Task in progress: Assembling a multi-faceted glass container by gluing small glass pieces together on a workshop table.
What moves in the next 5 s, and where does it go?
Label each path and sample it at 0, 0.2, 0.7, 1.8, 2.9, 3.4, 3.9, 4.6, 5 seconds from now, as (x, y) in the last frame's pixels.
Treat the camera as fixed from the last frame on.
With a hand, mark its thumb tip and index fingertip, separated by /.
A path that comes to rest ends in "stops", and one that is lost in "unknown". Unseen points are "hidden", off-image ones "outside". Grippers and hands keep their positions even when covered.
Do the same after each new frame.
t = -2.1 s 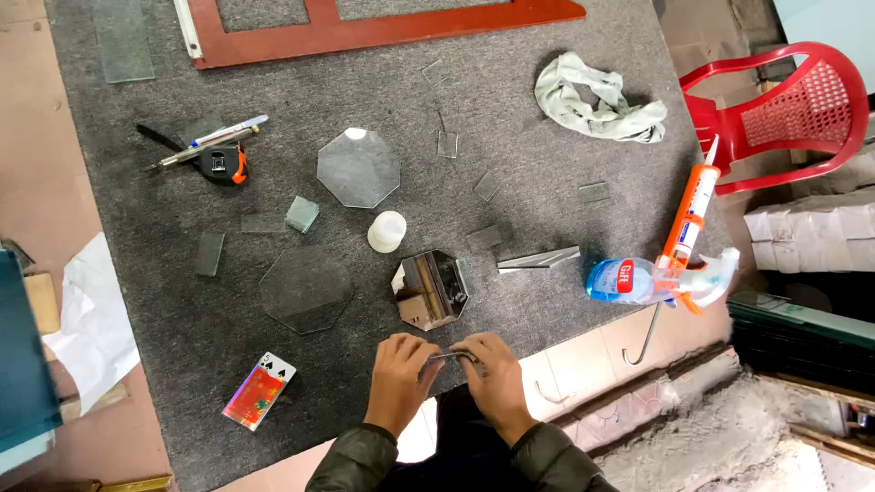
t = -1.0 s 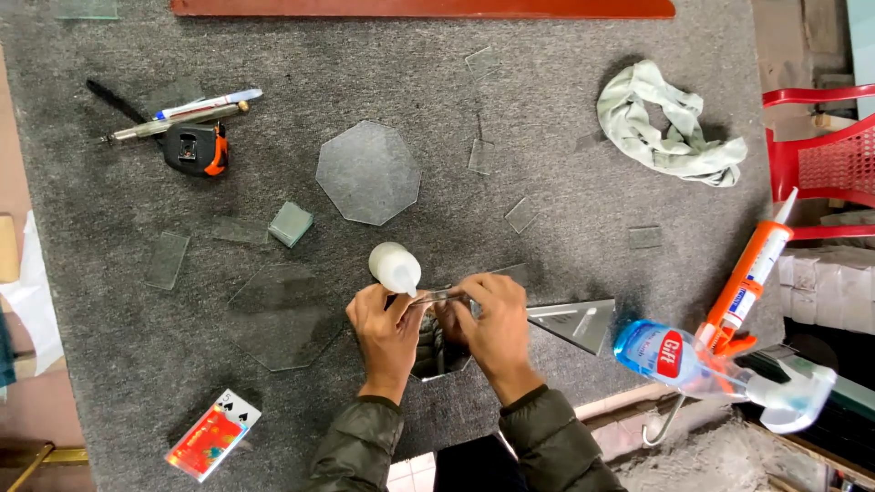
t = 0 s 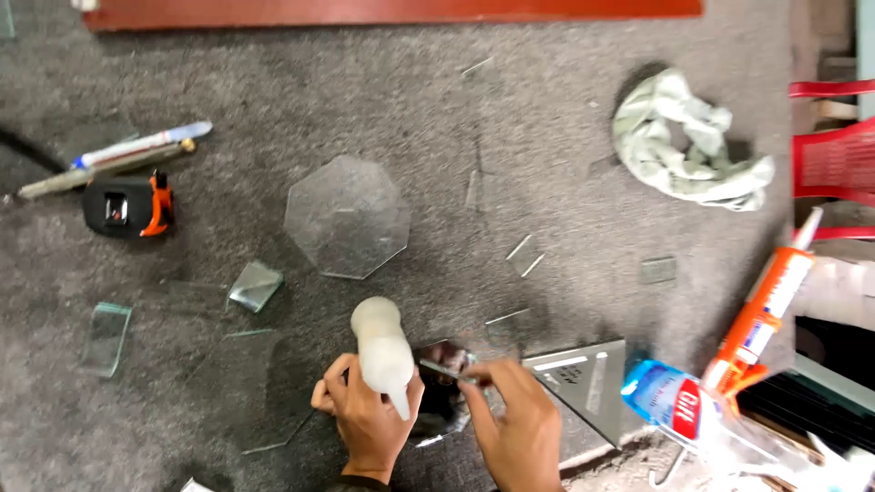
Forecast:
small rectangular glass piece: (446, 370) (498, 296) (600, 151) stops
small rectangular glass piece: (659, 271) (659, 271) hidden (585, 317) (500, 354) (438, 361) (438, 355) stops
left hand: (412, 367)/(385, 383) (398, 383)/(380, 381) (403, 368)/(375, 358) (393, 384)/(388, 363) (374, 381)/(389, 369) (406, 369)/(396, 364) (397, 366)/(400, 374) (400, 367)/(381, 361) (407, 369)/(382, 379)
right hand: (463, 382)/(465, 378) (548, 396)/(552, 386) (646, 193)/(636, 184) (594, 320)/(578, 274) (507, 358)/(502, 344) (451, 366)/(447, 366) (444, 362)/(452, 347) (459, 355)/(463, 348) (458, 350)/(462, 346)

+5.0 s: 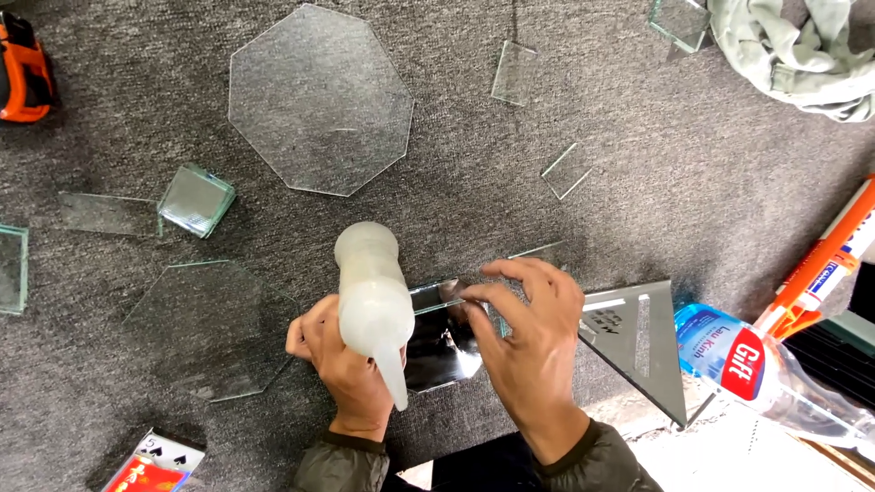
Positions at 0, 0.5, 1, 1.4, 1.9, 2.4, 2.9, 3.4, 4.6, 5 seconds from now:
left hand: (396, 318)/(366, 328) (383, 313)/(371, 322) (376, 309)/(370, 319) (380, 312)/(374, 326) (380, 313)/(371, 320) (382, 312)/(372, 317) (383, 332)/(365, 321) (415, 325)/(394, 303) (439, 305)/(425, 293) (435, 304)/(423, 294)
right hand: (462, 298)/(467, 294) (463, 294)/(469, 293) (464, 292)/(466, 290) (464, 295)/(466, 284) (461, 293)/(465, 284) (455, 295)/(459, 283) (493, 382)/(490, 371) (498, 423)/(501, 435) (502, 435)/(495, 427) (501, 438)/(493, 424)

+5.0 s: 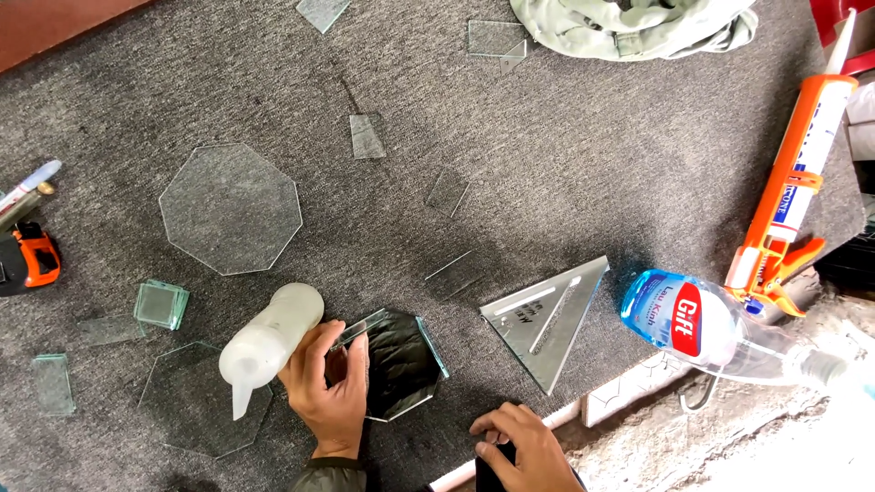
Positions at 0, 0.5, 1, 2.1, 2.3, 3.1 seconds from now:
small rectangular glass piece: (358, 329) (360, 328) (361, 327) (344, 347) (350, 332) (311, 403)
left hand: (360, 334)/(342, 329) (363, 333)/(343, 329) (353, 333)/(346, 328) (348, 338)/(338, 330) (336, 345)/(334, 333) (316, 426)/(296, 401)

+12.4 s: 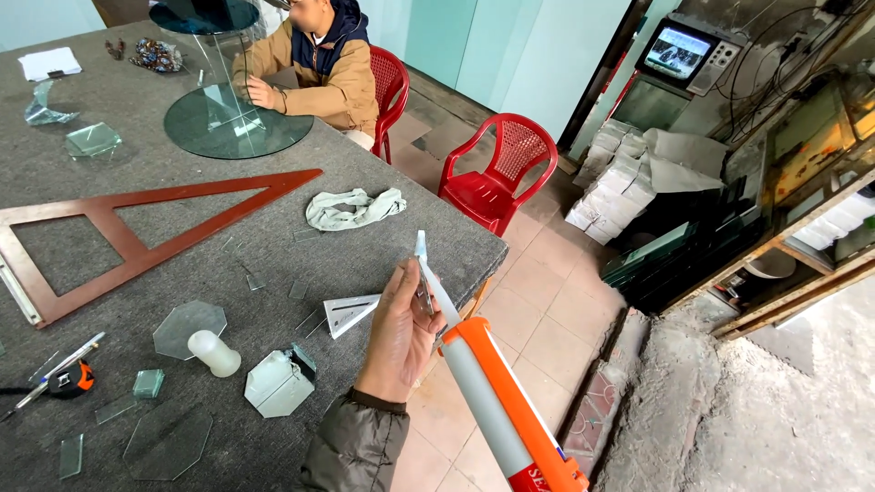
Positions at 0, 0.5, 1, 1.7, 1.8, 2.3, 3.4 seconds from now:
small rectangular glass piece: (421, 251) (421, 229) (420, 210) (426, 225) stops
orange caulking gun with sealant tube: hidden (517, 384) (509, 362) (518, 365) stops
left hand: (410, 263)/(422, 273) (419, 216)/(432, 216) (411, 191)/(422, 192) (418, 199)/(425, 210) (419, 200)/(426, 211) (424, 201)/(429, 209) (427, 201)/(428, 211)

